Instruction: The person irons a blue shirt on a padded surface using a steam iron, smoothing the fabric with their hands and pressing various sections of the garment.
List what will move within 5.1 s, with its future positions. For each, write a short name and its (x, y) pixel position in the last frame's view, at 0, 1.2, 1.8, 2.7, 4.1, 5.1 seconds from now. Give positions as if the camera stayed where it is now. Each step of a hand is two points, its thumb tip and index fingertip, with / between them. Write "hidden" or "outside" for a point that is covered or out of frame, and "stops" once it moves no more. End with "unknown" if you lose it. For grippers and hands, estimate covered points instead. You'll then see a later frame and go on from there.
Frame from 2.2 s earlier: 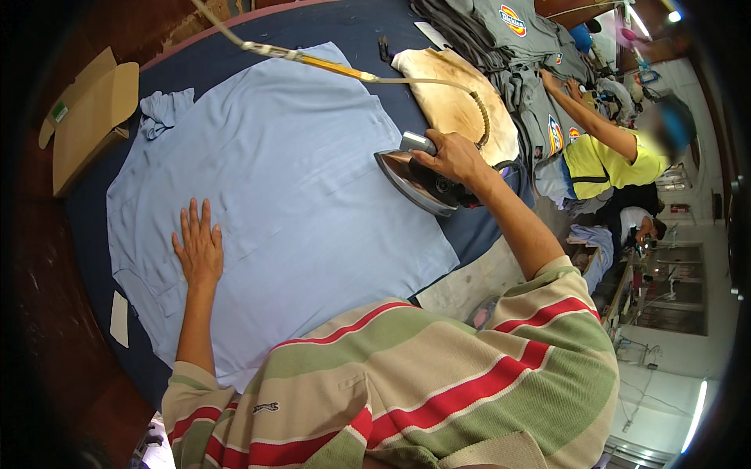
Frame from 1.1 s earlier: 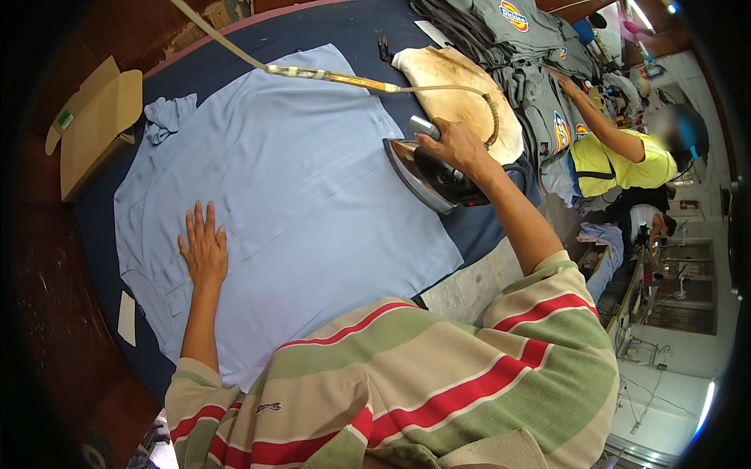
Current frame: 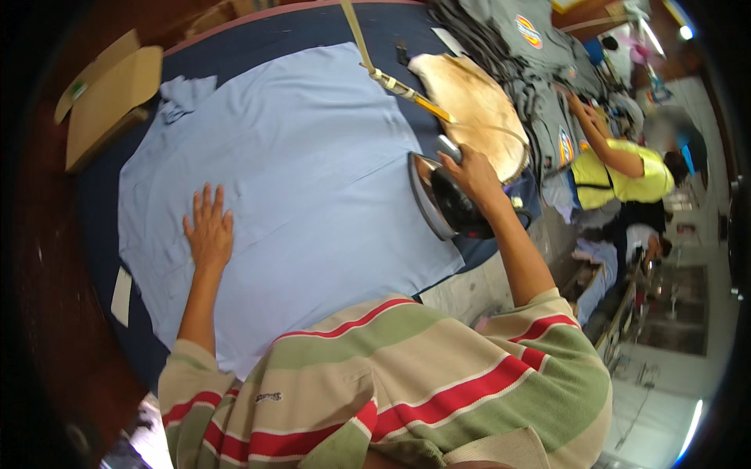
black and silver steam iron: (449, 197) (486, 123) (486, 123) (476, 120) (292, 156) (282, 205)
left hand: (227, 212)/(220, 187) (434, 259)/(439, 236) (223, 262)/(206, 249) (363, 423)/(380, 302) (136, 206)/(126, 205) (187, 252)/(168, 230)
right hand: (441, 157)/(456, 140) (377, 151)/(372, 123) (375, 146)/(373, 118) (480, 99)/(497, 77) (276, 138)/(267, 114) (253, 211)/(265, 173)

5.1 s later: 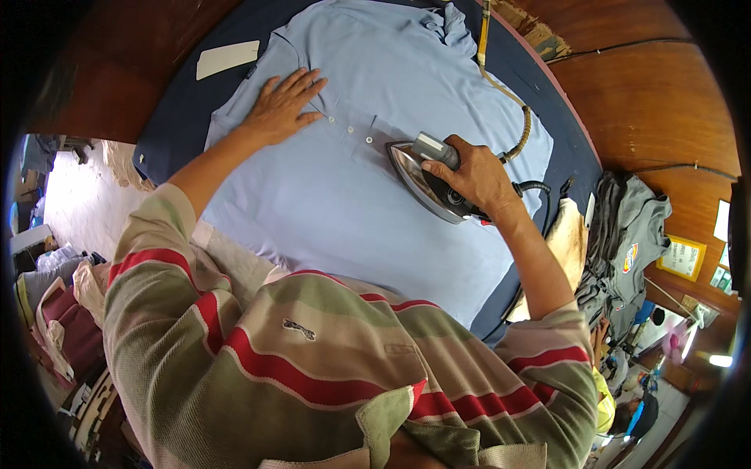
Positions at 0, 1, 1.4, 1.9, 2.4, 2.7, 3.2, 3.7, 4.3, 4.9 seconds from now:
black and silver steam iron: (435, 179) (427, 196) (426, 189) (409, 187) (404, 196) (385, 190) (426, 185) (435, 172) (430, 168) (431, 161)
left hand: (314, 106)/(325, 75) (309, 132)/(302, 127) (309, 106)/(305, 108) (294, 104)/(278, 99) (300, 106)/(284, 101) (300, 105)/(285, 100) (299, 107)/(286, 101) (295, 83)/(279, 75) (304, 79)/(295, 72) (292, 80)/(284, 74)
right hand: (425, 160)/(449, 148) (418, 183)/(436, 166) (412, 167)/(431, 154) (390, 162)/(413, 150) (388, 165)/(412, 159) (370, 161)/(393, 147) (423, 152)/(441, 142) (427, 135)/(444, 128) (425, 137)/(441, 131) (420, 124)/(440, 125)

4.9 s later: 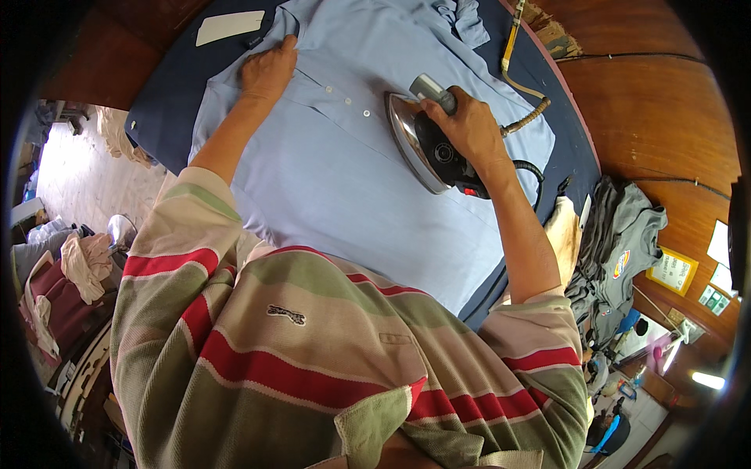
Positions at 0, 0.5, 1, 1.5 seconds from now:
black and silver steam iron: (431, 143) (414, 106) (372, 81) (407, 110)
right hand: (423, 103)/(443, 107) (403, 74)/(420, 66) (346, 52)/(367, 38) (392, 84)/(407, 72)

